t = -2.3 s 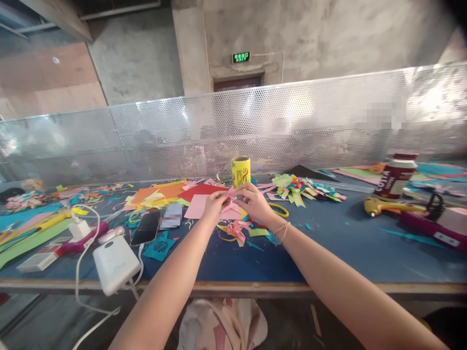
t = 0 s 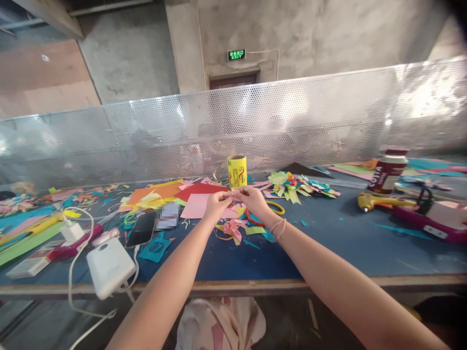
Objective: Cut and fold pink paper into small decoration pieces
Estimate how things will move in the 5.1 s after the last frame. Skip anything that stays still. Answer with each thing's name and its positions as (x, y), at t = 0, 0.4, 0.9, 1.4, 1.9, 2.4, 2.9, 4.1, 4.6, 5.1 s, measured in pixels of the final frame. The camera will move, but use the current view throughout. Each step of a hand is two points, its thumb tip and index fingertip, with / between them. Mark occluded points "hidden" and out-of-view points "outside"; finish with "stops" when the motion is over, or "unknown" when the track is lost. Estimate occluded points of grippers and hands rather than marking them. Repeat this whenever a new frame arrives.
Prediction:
small folded pink paper piece: (233, 194) (233, 196) (232, 196) (228, 193) (228, 194) (228, 195) (229, 195) (225, 195) (221, 191) (221, 191)
scissors with red and yellow handles: (269, 209) (269, 209) (269, 209) (269, 209) (269, 209) (269, 209) (269, 209) (255, 212) (252, 211) (253, 206)
left hand: (236, 196)/(235, 196) (237, 198)/(235, 201) (236, 197)/(234, 199) (229, 192)/(227, 195) (232, 195)/(229, 195) (226, 193)/(227, 192) (229, 199)/(227, 190) (227, 197)/(223, 192) (225, 192)/(220, 191) (223, 189)/(219, 189)
right hand: (234, 192)/(237, 198) (234, 192)/(237, 199) (233, 194)/(239, 200) (233, 196)/(234, 196) (235, 198)/(233, 198) (235, 195)/(233, 195) (233, 196)/(235, 193) (249, 203)/(252, 197) (251, 210)/(255, 208) (254, 205)/(254, 205)

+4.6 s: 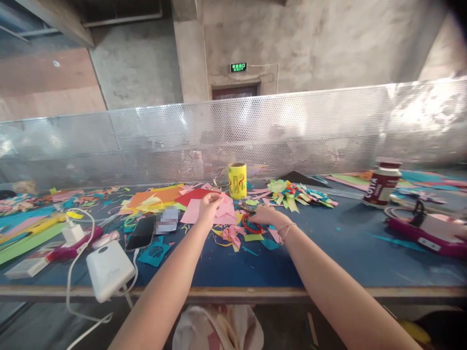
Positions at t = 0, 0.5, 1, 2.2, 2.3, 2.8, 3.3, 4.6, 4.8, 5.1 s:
small folded pink paper piece: (222, 197) (222, 197) (219, 196) (220, 197) (220, 197) (220, 198) (221, 195) (230, 201) stops
scissors with red and yellow handles: (251, 218) (252, 213) (237, 201) (239, 200) (239, 200) (239, 200) hidden (269, 214) stops
right hand: (250, 217)/(254, 215) (253, 212)/(254, 212) (237, 207)/(240, 197) (242, 206)/(244, 202) stops

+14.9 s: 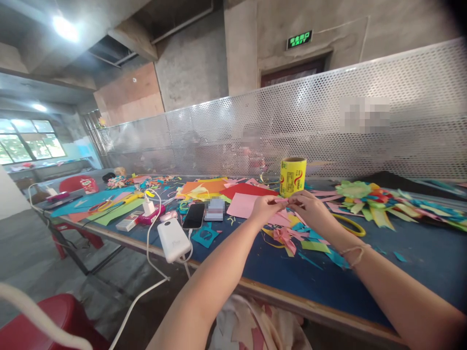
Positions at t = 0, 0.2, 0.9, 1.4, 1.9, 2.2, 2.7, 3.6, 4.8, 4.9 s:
left hand: (289, 204)/(288, 203) (289, 204)/(288, 201) (289, 202)/(288, 201) (288, 203)/(286, 204) (291, 204)/(287, 206) (291, 205)/(288, 208) (287, 205)/(281, 211) (286, 203)/(281, 209) (291, 205)/(287, 211) (289, 205)/(284, 213)

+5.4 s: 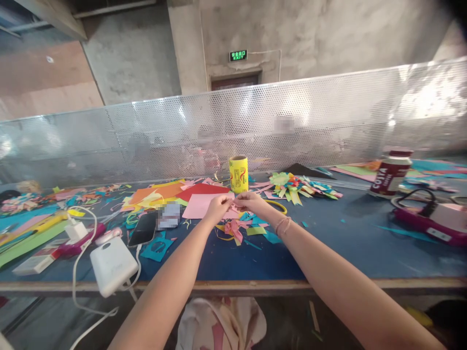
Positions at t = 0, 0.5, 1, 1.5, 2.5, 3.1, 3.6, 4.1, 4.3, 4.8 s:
small folded pink paper piece: (233, 198) (235, 199) (229, 202) (232, 212) (223, 208) (226, 201) stops
scissors with red and yellow handles: (272, 207) (272, 207) (263, 211) (272, 199) stops
pink paper bow: (233, 228) (233, 228) (233, 228) (233, 228) (235, 221) (234, 203) stops
left hand: (235, 199)/(231, 206) (236, 201)/(231, 207) (229, 205)/(226, 200) (226, 216)/(230, 221) (217, 208)/(218, 210) (229, 205)/(224, 199) (233, 200)/(233, 204) (231, 198)/(230, 200) (230, 199)/(227, 201) (230, 202)/(226, 202)
right hand: (232, 202)/(236, 205) (233, 198)/(238, 203) (253, 219)/(245, 214) (268, 210)/(258, 206) (238, 222)/(237, 221) (236, 204)/(234, 201) (233, 205)/(230, 201) (234, 204)/(232, 198) (236, 205)/(234, 199) (234, 204)/(237, 204)

